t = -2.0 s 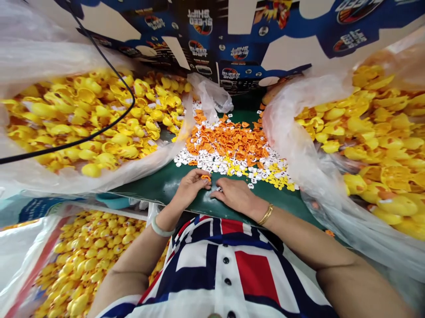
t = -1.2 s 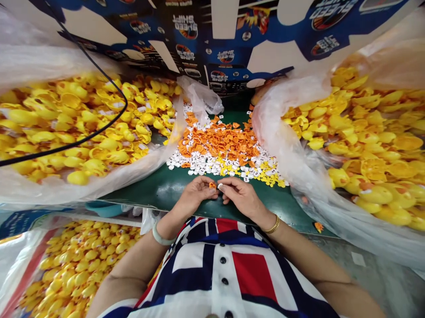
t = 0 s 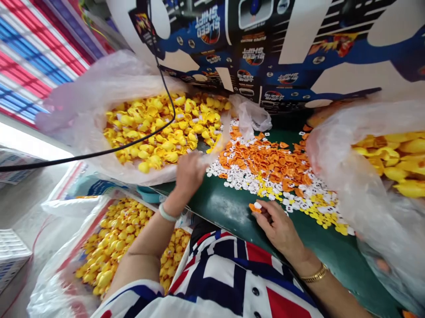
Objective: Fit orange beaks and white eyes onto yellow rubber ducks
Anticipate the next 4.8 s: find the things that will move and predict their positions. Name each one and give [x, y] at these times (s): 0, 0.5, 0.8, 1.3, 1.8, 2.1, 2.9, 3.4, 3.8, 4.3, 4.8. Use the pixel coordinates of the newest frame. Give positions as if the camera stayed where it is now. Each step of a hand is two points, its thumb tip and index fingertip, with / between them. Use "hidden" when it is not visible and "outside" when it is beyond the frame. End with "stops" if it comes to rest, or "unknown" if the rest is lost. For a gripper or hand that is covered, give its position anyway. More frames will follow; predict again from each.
orange duck beak: [254, 208] [250, 209] [258, 197] [275, 202] [268, 210] [268, 209] [260, 208] hidden hidden hidden hidden
white eye piece: [258, 206] [255, 207] [262, 192] [277, 197] [269, 205] hidden hidden hidden hidden hidden hidden
yellow duck half with white mechanism: hidden hidden [211, 156] [260, 202] [257, 212] [259, 214] [246, 213] [242, 195] [250, 196] [262, 198] [266, 199]
left hand: [209, 169]/[205, 161] [181, 147]/[176, 141] [204, 155]/[207, 150] [264, 203]/[264, 188] [265, 206]/[267, 197] [268, 207]/[267, 202] [252, 202]/[260, 197] [244, 180]/[249, 179] [251, 180]/[254, 179] [266, 183]/[265, 184] [272, 185]/[272, 182]
right hand: [255, 211]/[254, 202] [252, 213]/[251, 204] [260, 202]/[258, 190] [278, 205]/[277, 198] [269, 212]/[268, 204] [270, 214]/[271, 210] [269, 214]/[264, 204] [263, 198]/[261, 198] [260, 214]/[255, 210] [269, 215]/[269, 212] [410, 189]/[409, 179]

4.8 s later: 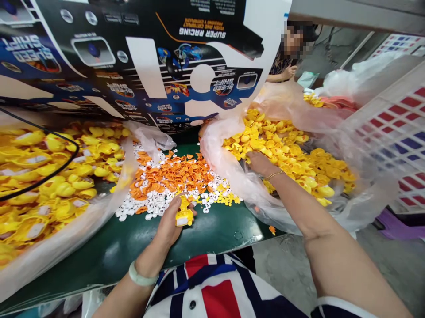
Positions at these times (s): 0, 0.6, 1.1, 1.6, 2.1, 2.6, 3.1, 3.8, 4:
orange duck beak: hidden hidden hidden hidden hidden hidden [186, 217] [164, 209] hidden
yellow duck half with white mechanism: [184, 213] [177, 216] [178, 221] [178, 228] [179, 229] [179, 226] [178, 223] [169, 223] [166, 232]
yellow duck shell half: hidden [220, 237] [217, 225] [183, 228] [185, 224] [182, 225] [181, 221] [173, 224] [169, 232]
left hand: [183, 198]/[186, 195] [172, 199]/[180, 198] [167, 202]/[182, 202] [166, 203]/[189, 206] [167, 206]/[189, 205] [184, 216]/[187, 206] [182, 233]/[178, 211] [168, 222]/[166, 209] [162, 214]/[170, 210]
right hand: [250, 163]/[248, 158] [211, 229]/[215, 227] [213, 236]/[214, 219] [186, 237]/[173, 226] [187, 237]/[175, 225] [184, 240]/[176, 209] [178, 232]/[179, 216] [170, 243]/[174, 217] [169, 250]/[171, 226]

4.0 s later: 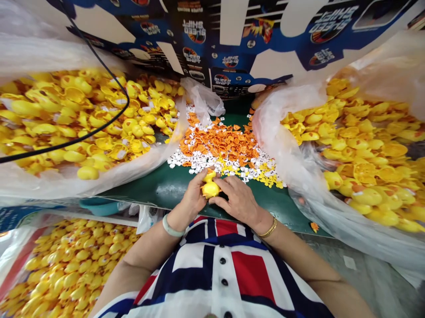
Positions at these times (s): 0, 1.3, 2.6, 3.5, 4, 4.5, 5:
orange duck beak: hidden hidden hidden [196, 184] [197, 185] [210, 165] [224, 153]
white eye piece: hidden hidden [200, 177] [198, 180] [199, 181] [212, 160] hidden
yellow duck half with white mechanism: hidden hidden hidden hidden hidden [193, 167] [224, 168]
right hand: [210, 200]/[213, 183] [245, 162]/[246, 163] [201, 179]/[201, 181] [198, 187]/[197, 178] [196, 188]/[197, 179] [210, 168]/[210, 157] [225, 154]/[221, 155]

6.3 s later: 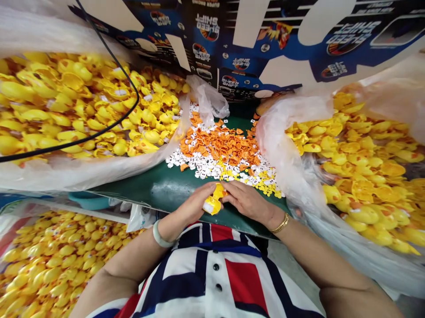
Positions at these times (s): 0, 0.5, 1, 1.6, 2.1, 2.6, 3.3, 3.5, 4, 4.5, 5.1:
orange duck beak: [224, 193] [202, 182] hidden hidden hidden hidden hidden hidden hidden hidden hidden
yellow duck half with white mechanism: [214, 201] [191, 192] [200, 179] [210, 178] [223, 180] [215, 175] [215, 180] [216, 180] [225, 180] [226, 182] [220, 180]
left hand: [216, 186]/[223, 188] [192, 179]/[200, 169] [197, 163]/[204, 163] [208, 162]/[210, 165] [224, 163]/[225, 167] [212, 160]/[216, 162] [213, 165]/[216, 167] [217, 165]/[218, 168] [228, 165]/[229, 164] [229, 166]/[230, 166] [221, 165]/[223, 164]
right hand: [223, 200]/[218, 185] [226, 180]/[224, 179] [224, 179]/[223, 180] [218, 196]/[212, 189] [233, 191]/[230, 191] [228, 198]/[226, 197] [221, 196]/[218, 191] [224, 198]/[218, 192] [299, 158]/[292, 156] [298, 157]/[300, 147] [310, 173]/[307, 164]

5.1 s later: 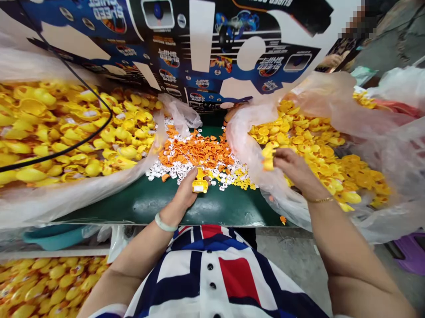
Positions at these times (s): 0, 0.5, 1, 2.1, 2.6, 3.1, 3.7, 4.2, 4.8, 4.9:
yellow duck half with white mechanism: [200, 182] [201, 182] [200, 180] [200, 189] [203, 190] [200, 190] [187, 193] hidden hidden hidden
yellow duck shell half: [268, 157] [220, 210] [226, 192] [205, 187] [206, 189] [203, 189] [190, 194] hidden hidden hidden
left hand: [199, 168]/[201, 168] [200, 168]/[203, 168] [197, 167]/[202, 168] [192, 171]/[208, 175] [209, 185]/[210, 176] [205, 196]/[203, 179] [188, 193]/[183, 179] [75, 235]/[62, 234] [173, 203]/[170, 199] [174, 206]/[172, 200]
right hand: [271, 163]/[268, 157] [224, 202]/[223, 211] [228, 204]/[220, 189] [202, 197]/[199, 186] [204, 199]/[201, 177] [198, 198]/[200, 184] [194, 203]/[196, 192] [206, 163]/[208, 166] [181, 184]/[180, 189] [180, 182]/[181, 184]

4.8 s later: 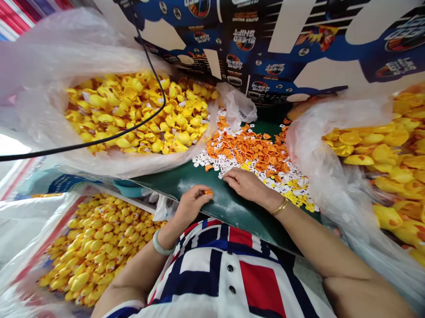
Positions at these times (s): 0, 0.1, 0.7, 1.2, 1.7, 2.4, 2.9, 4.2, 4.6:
orange duck beak: [209, 192] [209, 194] [228, 184] [234, 186] [233, 191] [236, 186] [234, 185] [250, 190] [251, 191]
white eye piece: hidden hidden [240, 177] [239, 181] [237, 188] [239, 181] [238, 181] hidden hidden
left hand: [214, 196]/[210, 190] [213, 198]/[212, 192] [227, 181]/[226, 179] [236, 182]/[234, 180] [236, 187]/[236, 185] [234, 180]/[233, 184] [190, 145]/[176, 141] [245, 178]/[250, 187] [246, 180]/[248, 186]
right hand: [224, 179]/[221, 183] [223, 176]/[222, 178] [242, 177]/[241, 178] [245, 185]/[238, 184] [240, 188]/[238, 190] [236, 189]/[235, 178] [235, 188]/[234, 181] [252, 195]/[249, 187] [251, 195]/[249, 187]

